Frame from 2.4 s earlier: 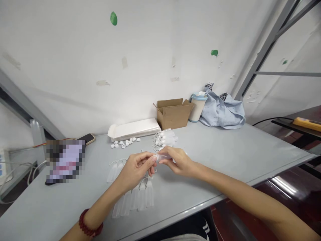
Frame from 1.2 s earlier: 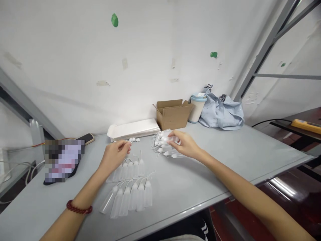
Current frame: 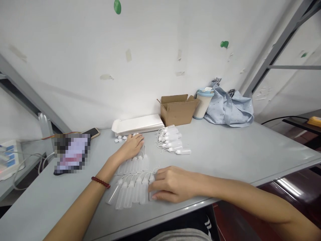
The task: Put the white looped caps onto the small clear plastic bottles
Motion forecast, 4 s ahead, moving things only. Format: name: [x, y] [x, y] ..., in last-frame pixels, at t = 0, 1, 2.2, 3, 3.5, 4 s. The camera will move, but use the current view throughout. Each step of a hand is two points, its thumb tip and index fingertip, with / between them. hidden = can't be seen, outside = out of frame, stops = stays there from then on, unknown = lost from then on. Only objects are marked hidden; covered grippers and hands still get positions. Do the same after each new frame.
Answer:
small clear plastic bottle: [151, 189] [168, 150] [163, 153] stops
white looped cap: hidden [148, 145] [154, 153] stops
left hand: [143, 140]/[145, 139] [151, 145]/[150, 144] [158, 154]/[160, 154] [157, 151]/[157, 156] [158, 150]/[160, 153] [158, 148]/[155, 163]
right hand: [153, 199]/[151, 193] [165, 154]/[165, 154] [163, 149]/[164, 150] [160, 157]/[160, 155] [162, 152]/[166, 160] [161, 158]/[160, 152]

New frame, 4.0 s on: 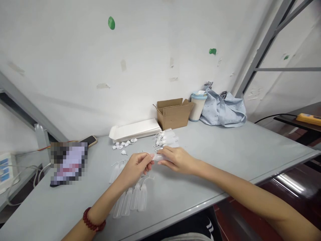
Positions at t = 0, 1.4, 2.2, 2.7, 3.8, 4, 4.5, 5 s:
small clear plastic bottle: [159, 157] [166, 151] [161, 156] [161, 156] [167, 131] stops
small clear plastic bottle: [142, 198] [142, 198] [142, 198] [142, 198] [142, 198] [142, 198] [142, 199] [152, 195]
white looped cap: [152, 157] [160, 153] [156, 159] [157, 159] [161, 133] [161, 132] stops
white looped cap: [123, 152] [123, 152] [123, 152] [123, 152] [122, 154] [122, 154] [133, 152] [138, 153]
left hand: [155, 153]/[152, 168] [154, 158]/[157, 156] [161, 159]/[158, 171] [159, 160]/[156, 171] [120, 154]/[126, 154] [121, 154]/[126, 156] [135, 153]/[136, 152] [142, 156]/[141, 154]
right hand: [159, 162]/[158, 157] [164, 145]/[167, 151] [162, 158]/[159, 154] [160, 153]/[164, 160] [166, 127]/[163, 129] [169, 124]/[166, 126] [143, 193]/[156, 201] [152, 192]/[165, 199]

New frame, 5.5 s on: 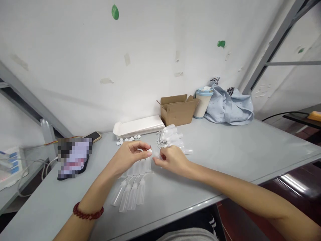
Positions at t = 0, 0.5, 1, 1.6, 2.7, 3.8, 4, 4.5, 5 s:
small clear plastic bottle: [157, 161] [159, 154] [160, 151] [160, 153] [160, 149] [161, 146] [164, 147] [167, 128] hidden
white looped cap: [149, 151] [154, 150] [155, 150] [153, 152] [155, 149] [157, 146] [159, 148] [162, 130] hidden
left hand: [153, 153]/[151, 151] [157, 150]/[154, 149] [157, 150]/[155, 148] [158, 154]/[157, 158] [157, 149]/[156, 159] [158, 144]/[156, 158] [159, 148]/[158, 157] [138, 137]/[139, 138] [146, 137]/[142, 139]
right hand: [156, 159]/[164, 164] [155, 153]/[163, 154] [156, 151]/[164, 153] [154, 154]/[164, 153] [156, 153]/[162, 149] [161, 148]/[161, 146] [161, 147]/[165, 155] [171, 124]/[166, 124] [164, 137]/[163, 139]

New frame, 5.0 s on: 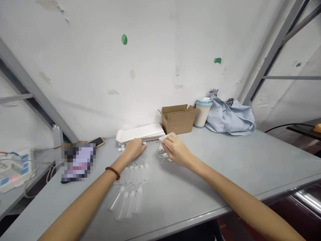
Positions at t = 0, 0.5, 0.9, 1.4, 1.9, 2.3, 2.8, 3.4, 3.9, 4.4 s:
small clear plastic bottle: [146, 172] [146, 172] [147, 172] [155, 163] [153, 160] stops
white looped cap: [144, 143] [148, 143] [139, 149] [143, 156] [146, 159] [148, 160] [149, 160] [150, 158] [149, 159] [150, 161]
left hand: [146, 144]/[142, 145] [148, 144]/[148, 144] [140, 150]/[140, 150] [144, 156]/[144, 159] [149, 159]/[141, 168] [150, 161]/[151, 164] [151, 157]/[149, 170] [151, 158]/[147, 170] [151, 157]/[146, 171] [152, 158]/[150, 172]
right hand: [163, 145]/[162, 147] [152, 171]/[154, 173] [147, 171]/[149, 166] [154, 163]/[157, 162] [157, 162]/[157, 162] [155, 162]/[157, 161] [154, 162]/[153, 158] [152, 161]/[156, 164] [151, 162]/[156, 163] [155, 160]/[155, 163]

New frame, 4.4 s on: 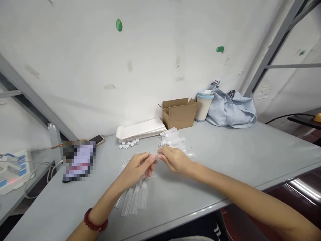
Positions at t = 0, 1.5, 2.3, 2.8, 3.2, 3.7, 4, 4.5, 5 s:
small clear plastic bottle: [158, 157] [164, 163] [170, 131] hidden hidden hidden hidden hidden hidden
small clear plastic bottle: [144, 169] [144, 169] [144, 169] [144, 169] [144, 169] [143, 170] [144, 170] [153, 153] [151, 150]
white looped cap: [153, 157] [158, 163] [164, 133] hidden hidden hidden hidden hidden hidden
white looped cap: hidden hidden [134, 142] [136, 144] [142, 143] [142, 148] [144, 148] [141, 143] [144, 144]
left hand: [156, 154]/[154, 168] [162, 165]/[159, 170] [132, 146]/[135, 148] [134, 150]/[137, 150] [146, 144]/[145, 138] [143, 150]/[147, 139] [144, 150]/[147, 139] [145, 145]/[146, 140] [145, 144]/[146, 140]
right hand: [160, 156]/[159, 159] [156, 156]/[166, 165] [170, 132]/[169, 130] [166, 138]/[163, 138] [149, 176]/[143, 171] [141, 184]/[141, 161] [142, 181]/[141, 161] [153, 160]/[149, 145] [156, 161]/[146, 151]

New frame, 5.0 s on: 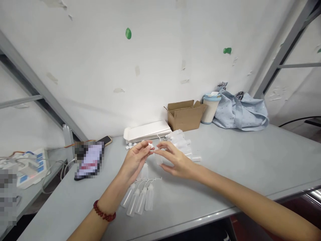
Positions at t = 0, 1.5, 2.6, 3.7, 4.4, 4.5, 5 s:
small clear plastic bottle: [157, 151] [160, 155] [162, 156] [162, 156] [167, 157] stops
white looped cap: [150, 145] [155, 151] [155, 153] [157, 156] [159, 158] stops
left hand: [152, 145]/[152, 141] [157, 152]/[156, 148] [157, 152]/[157, 153] [161, 157]/[163, 159] [162, 160]/[161, 166] [163, 160]/[162, 163] [163, 159]/[162, 168]
right hand: [163, 163]/[153, 152] [170, 162]/[157, 161] [167, 160]/[164, 163] [170, 157]/[168, 158] [166, 162]/[164, 159] [165, 160]/[164, 158] [165, 155]/[171, 163]

